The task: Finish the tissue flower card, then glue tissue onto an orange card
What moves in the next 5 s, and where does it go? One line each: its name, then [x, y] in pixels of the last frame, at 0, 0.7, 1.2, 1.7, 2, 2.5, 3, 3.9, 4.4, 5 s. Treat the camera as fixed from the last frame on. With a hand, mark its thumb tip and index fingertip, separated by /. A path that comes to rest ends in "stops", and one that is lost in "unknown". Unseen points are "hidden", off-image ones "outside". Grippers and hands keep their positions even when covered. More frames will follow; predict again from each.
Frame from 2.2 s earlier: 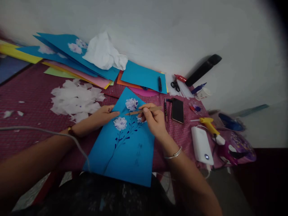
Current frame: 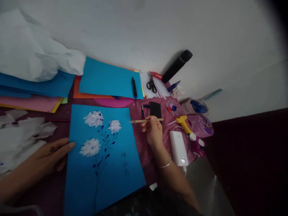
wooden pencil-like stick: [146, 121] [136, 129] [139, 125] [135, 127] [128, 133] [139, 111] [134, 115] stops
thick black marker with blue end: [134, 87] [134, 87] [134, 87] [134, 87] [134, 87] [134, 87] [134, 87] [134, 87] [134, 84] [174, 101]
right hand: [152, 115]/[147, 119] [137, 131]/[132, 128] [140, 125]/[137, 123] [137, 126]/[132, 127] [131, 137]/[124, 136] [142, 121]/[134, 114] [143, 120]/[142, 112] [142, 126]/[139, 122] [133, 89]/[134, 82] [171, 102]/[171, 98]

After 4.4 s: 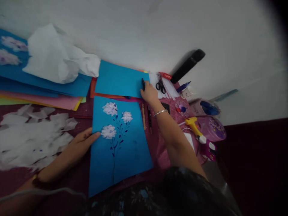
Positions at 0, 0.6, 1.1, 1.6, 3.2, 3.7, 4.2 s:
blue card with tissue flowers: hidden [117, 140] [118, 140] [116, 135] [116, 132] stops
thick black marker with blue end: [144, 85] [184, 103] [168, 112] [131, 136] [127, 138] [126, 139] [131, 130]
right hand: [142, 89]/[144, 83] [182, 103]/[181, 99] [168, 111]/[165, 109] [123, 138]/[122, 133] [120, 141]/[116, 135] [119, 142]/[115, 136] [127, 134]/[123, 126]

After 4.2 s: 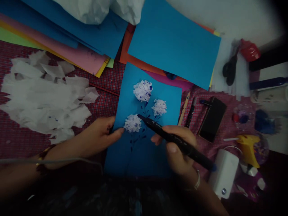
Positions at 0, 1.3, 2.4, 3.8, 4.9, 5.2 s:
thick black marker with blue end: [175, 141] [156, 147] [180, 145] [168, 142] [167, 141] [171, 138]
left hand: [126, 130]/[125, 133] [127, 126]/[131, 118] [128, 127]/[132, 115] stops
right hand: [166, 143]/[163, 130] [144, 144]/[141, 142] [161, 140]/[162, 139] [151, 137]/[152, 137] [150, 138]/[151, 139] [156, 134]/[156, 131]

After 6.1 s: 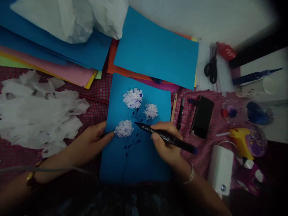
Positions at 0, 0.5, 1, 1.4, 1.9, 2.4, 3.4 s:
thick black marker with blue end: [165, 136] [167, 134] [170, 131] [147, 124] [158, 121] [182, 121] [188, 124]
right hand: [151, 134]/[151, 131] [155, 131]/[154, 127] [157, 128]/[160, 124] [143, 130]/[140, 117] [154, 126]/[152, 115] [180, 120]/[176, 115] [181, 120]/[176, 118]

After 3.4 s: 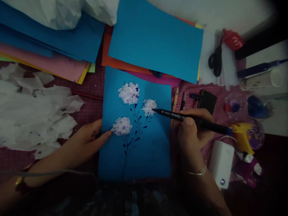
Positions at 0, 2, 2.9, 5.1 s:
thick black marker with blue end: [191, 121] [199, 120] [182, 128] [152, 146]
left hand: [114, 130]/[121, 118] [115, 130]/[120, 120] [115, 130]/[122, 124] [114, 131]/[121, 130]
right hand: [183, 116]/[178, 114] [189, 115]/[185, 115] [167, 129]/[167, 118] [143, 147]/[139, 136]

